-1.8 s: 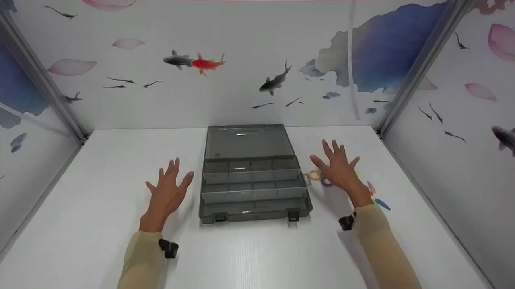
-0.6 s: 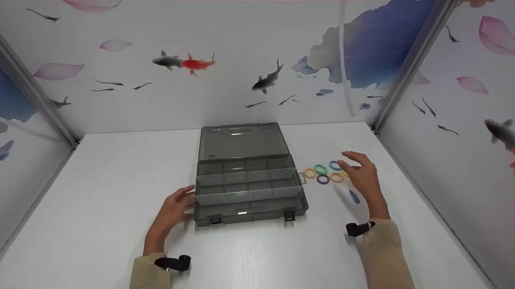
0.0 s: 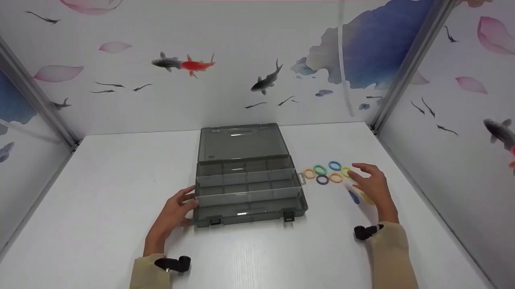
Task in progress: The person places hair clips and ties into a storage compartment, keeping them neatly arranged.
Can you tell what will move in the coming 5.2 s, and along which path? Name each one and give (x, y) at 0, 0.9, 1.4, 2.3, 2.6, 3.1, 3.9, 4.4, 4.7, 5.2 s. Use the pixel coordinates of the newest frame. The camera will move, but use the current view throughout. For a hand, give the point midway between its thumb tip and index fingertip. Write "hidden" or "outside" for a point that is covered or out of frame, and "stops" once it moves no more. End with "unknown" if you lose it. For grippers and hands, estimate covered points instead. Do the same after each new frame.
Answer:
orange hair tie: (336, 178) (336, 178) (336, 178) (327, 169) (322, 167) (302, 154) (259, 146) (231, 149) (218, 154) (207, 164)
right hand: (353, 169) (340, 177) (339, 180) (331, 170) (325, 168) (306, 157) (263, 149) (237, 151) (225, 156) (212, 166)

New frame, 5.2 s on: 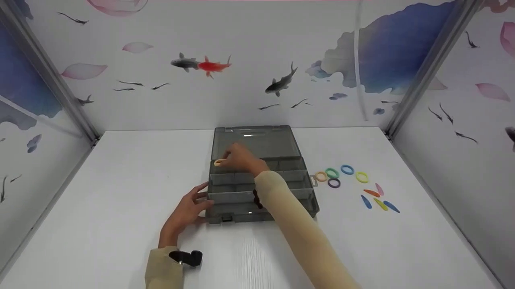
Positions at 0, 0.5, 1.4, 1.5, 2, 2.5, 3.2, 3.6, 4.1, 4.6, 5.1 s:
orange hair tie: (220, 162) (220, 168) (222, 177) stops
right hand: (225, 164) (225, 171) (238, 164) (245, 163) (288, 154) (323, 159) (358, 166) (365, 172) (364, 179) (364, 179) (367, 171)

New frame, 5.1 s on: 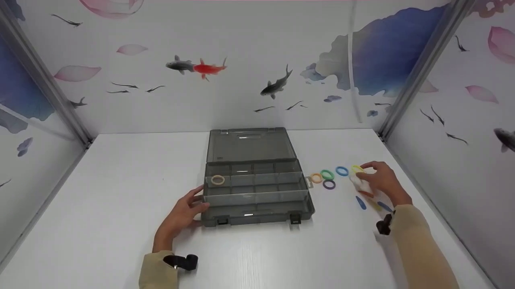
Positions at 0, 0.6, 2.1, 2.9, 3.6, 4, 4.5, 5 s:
yellow hair tie: (358, 170) (346, 155) (268, 143) (238, 156) (228, 168) (232, 174) stops
right hand: (361, 172) (349, 158) (272, 147) (243, 159) (235, 171) (238, 173) (241, 170) (255, 166)

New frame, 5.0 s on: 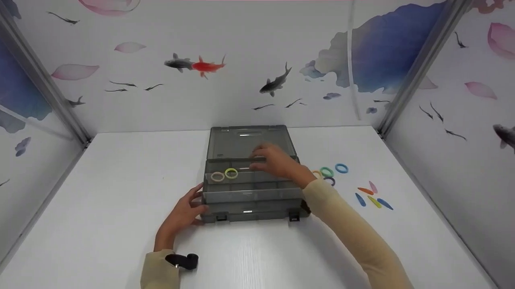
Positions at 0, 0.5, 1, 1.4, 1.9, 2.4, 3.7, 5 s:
blue hair tie: (341, 168) (341, 168) (341, 168) (341, 168) (341, 168) (342, 168) (339, 168) (320, 130)
right hand: (255, 164) (281, 166) (317, 165) (336, 157) (341, 158) (344, 164) (344, 170) (322, 133)

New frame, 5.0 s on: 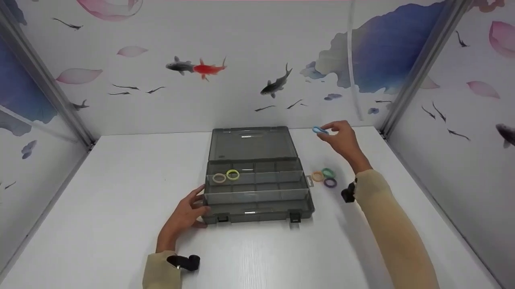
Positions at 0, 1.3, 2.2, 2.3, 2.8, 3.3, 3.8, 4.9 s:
blue hair tie: (320, 131) (260, 153) (248, 159) (246, 159) (245, 167) (246, 173) stops
right hand: (322, 134) (264, 155) (253, 162) (252, 162) (251, 169) (251, 169) (252, 166) (312, 158)

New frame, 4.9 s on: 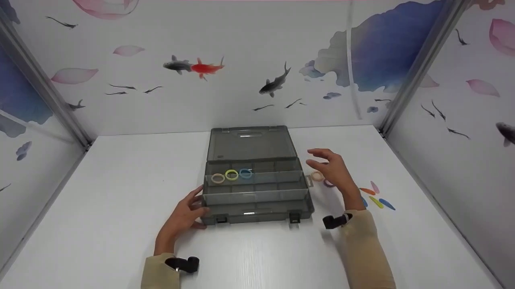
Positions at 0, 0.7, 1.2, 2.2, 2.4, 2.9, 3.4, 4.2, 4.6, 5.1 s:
orange hair tie: (317, 176) (317, 176) (317, 176) (317, 177) (318, 176) (317, 165) (307, 163) (290, 164) (279, 156) (263, 155)
right hand: (311, 157) (322, 170) (322, 174) (320, 179) (321, 177) (320, 167) (310, 165) (294, 168) (282, 160) (267, 158)

